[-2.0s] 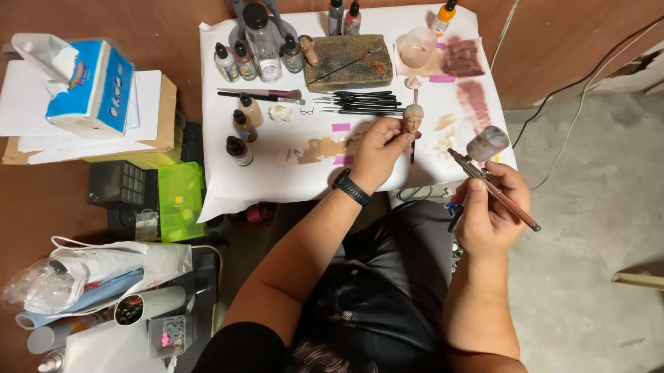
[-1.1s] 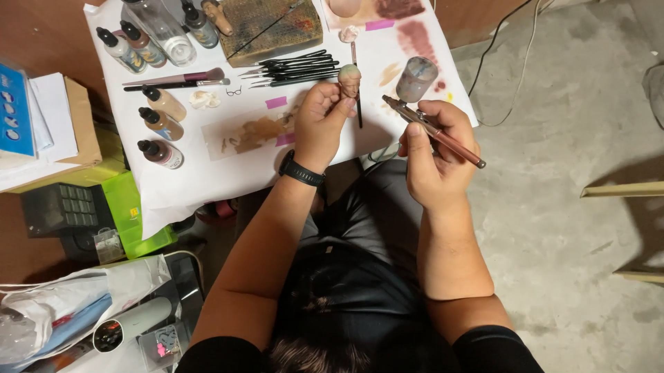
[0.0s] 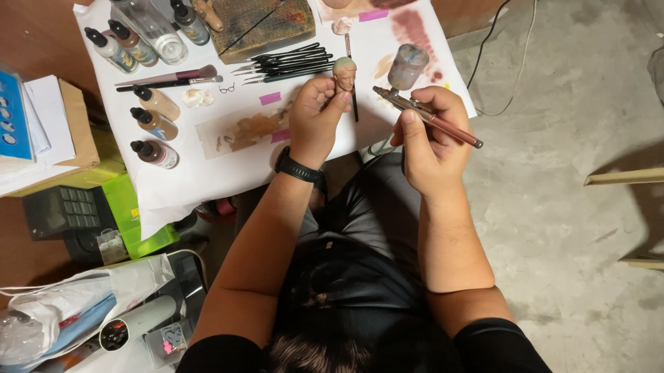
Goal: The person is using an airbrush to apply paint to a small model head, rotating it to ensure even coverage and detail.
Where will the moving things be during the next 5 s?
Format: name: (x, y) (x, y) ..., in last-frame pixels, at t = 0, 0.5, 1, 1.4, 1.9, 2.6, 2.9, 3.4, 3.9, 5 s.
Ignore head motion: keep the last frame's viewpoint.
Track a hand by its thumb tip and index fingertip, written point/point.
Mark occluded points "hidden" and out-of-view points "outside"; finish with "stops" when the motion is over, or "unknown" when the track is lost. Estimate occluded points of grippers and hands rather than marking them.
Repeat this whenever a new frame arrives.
red-handled airbrush with paint cup: (422, 114) (419, 113) (415, 112) (416, 112) (418, 111) (408, 115) (407, 116) (416, 108) (413, 110) (410, 117)
right hand: (409, 111)/(416, 97) (406, 110)/(413, 97) (401, 110)/(408, 93) (404, 111)/(412, 96) (405, 108)/(412, 95) (394, 113)/(404, 100) (394, 116)/(404, 104) (403, 107)/(414, 92) (400, 108)/(410, 98) (395, 115)/(406, 105)

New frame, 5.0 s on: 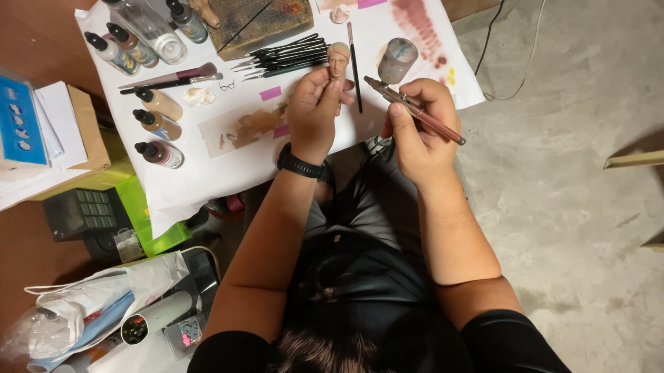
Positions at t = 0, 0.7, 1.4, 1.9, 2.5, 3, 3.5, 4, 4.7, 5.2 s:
small flesh-toned model head: (338, 60) (340, 60) (338, 59) (339, 58) (348, 61) (357, 61) stops
red-handled airbrush with paint cup: (411, 107) (407, 107) (409, 109) (408, 106) (420, 119) (429, 116) (429, 113) (427, 120) (433, 118) (433, 116)
left hand: (337, 80)/(343, 72) (339, 82)/(342, 72) (338, 81)/(342, 72) (337, 81)/(343, 71) (342, 84)/(351, 79) (352, 86)/(361, 82) (353, 86)/(364, 84) (352, 83)/(358, 80) (357, 84)/(359, 81) (357, 87)/(356, 84)
right hand: (396, 105)/(407, 95) (393, 104)/(403, 87) (394, 107)/(405, 97) (393, 104)/(400, 94) (407, 117)/(420, 94) (416, 114)/(430, 93) (414, 110)/(424, 97) (412, 119)/(424, 104) (418, 117)/(432, 101) (418, 113)/(429, 100)

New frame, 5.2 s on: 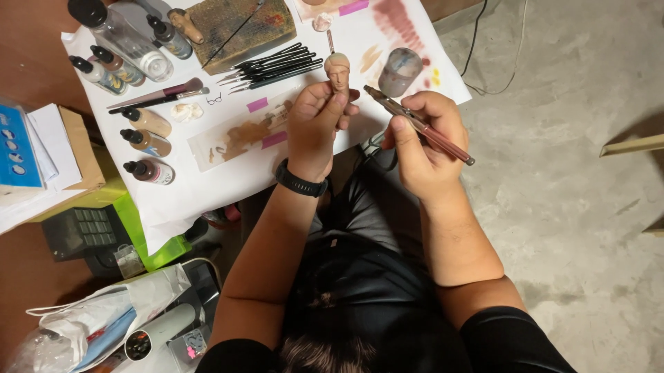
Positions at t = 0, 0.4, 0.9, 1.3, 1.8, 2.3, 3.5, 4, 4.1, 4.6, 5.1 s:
red-handled airbrush with paint cup: (414, 120) (417, 118) (411, 121) (408, 125) (402, 120) (398, 126) (400, 137) (396, 136) (394, 136) (399, 133) (402, 131)
left hand: (341, 94)/(339, 90) (340, 94)/(341, 90) (342, 96)/(339, 91) (340, 93)/(335, 89) (337, 89)/(324, 86) stops
right hand: (399, 118)/(408, 104) (402, 117)/(415, 99) (397, 119)/(406, 106) (393, 122)/(404, 107) (388, 119)/(398, 97) (386, 124)/(395, 108) (389, 133)/(396, 118) (384, 130)/(390, 114) (381, 133)/(390, 116) (384, 132)/(398, 117) (387, 130)/(404, 111)

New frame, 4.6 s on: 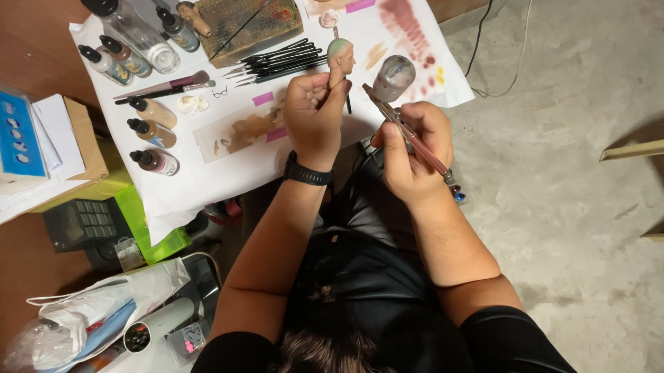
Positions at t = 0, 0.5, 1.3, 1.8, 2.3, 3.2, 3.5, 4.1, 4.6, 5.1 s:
left hand: (345, 81)/(327, 79) (344, 81)/(326, 79) (350, 83)/(332, 82) (349, 83)/(331, 82) (351, 83)/(332, 81) (348, 80)/(341, 80) (344, 78)/(347, 81) (352, 82)/(347, 85) stops
right hand: (390, 126)/(404, 111) (392, 124)/(409, 105) (383, 123)/(392, 110) (386, 124)/(397, 111) (381, 121)/(389, 105) (393, 124)/(402, 111) (392, 127)/(402, 115) stops

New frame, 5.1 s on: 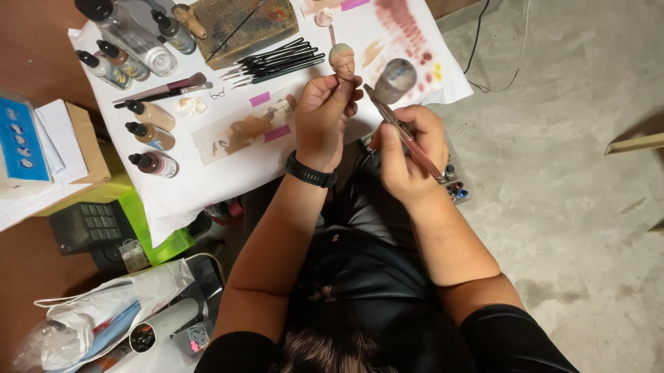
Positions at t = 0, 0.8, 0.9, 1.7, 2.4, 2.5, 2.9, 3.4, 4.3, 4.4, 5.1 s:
red-handled airbrush with paint cup: (400, 130) (408, 122) (403, 125) (417, 118) (412, 118) (413, 119) (423, 113) (402, 122) (417, 121) (423, 118) (424, 113)
left hand: (348, 79)/(339, 83) (347, 82)/(340, 85) (348, 81)/(341, 84) (350, 85)/(344, 87) (347, 84)/(337, 84) (347, 84)/(337, 83) (346, 83)/(339, 83) (350, 82)/(344, 82) (348, 83)/(348, 86) (348, 84)/(350, 86) (349, 84)/(352, 94)
right hand: (388, 125)/(397, 115) (396, 118)/(408, 103) (390, 120)/(399, 108) (403, 116)/(413, 99) (397, 113)/(405, 102) (399, 115)/(406, 102) (411, 110)/(422, 94) (386, 117)/(395, 103) (405, 117)/(414, 104) (409, 115)/(422, 102) (409, 110)/(422, 94)

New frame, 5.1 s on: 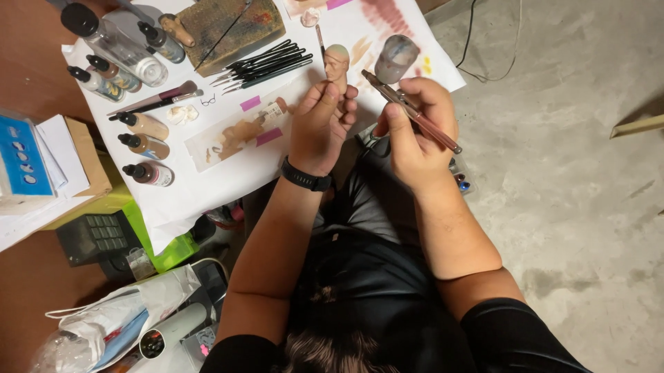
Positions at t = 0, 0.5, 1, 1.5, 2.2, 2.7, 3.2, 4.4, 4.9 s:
small flesh-toned model head: (336, 62) (331, 61) (330, 62) (329, 60) (325, 79) (321, 84) (324, 85) (318, 85) (316, 85)
red-handled airbrush with paint cup: (408, 108) (402, 122) (406, 119) (397, 122) (419, 115) (405, 127) (391, 128) (405, 120) (379, 119)
left hand: (335, 83)/(339, 92) (337, 81)/(335, 87) (339, 82)/(331, 89) (336, 80)/(326, 86) (334, 99)/(305, 53) (328, 105)/(309, 59) (330, 106)/(316, 61) (299, 81)/(305, 62) (302, 79)/(305, 61)
right hand: (392, 105)/(405, 88) (388, 119)/(398, 105) (396, 117)/(403, 98) (384, 119)/(391, 105) (408, 115)/(418, 97) (392, 124)/(398, 108) (377, 129)/(383, 116) (394, 119)/(401, 102) (366, 119)/(369, 103)

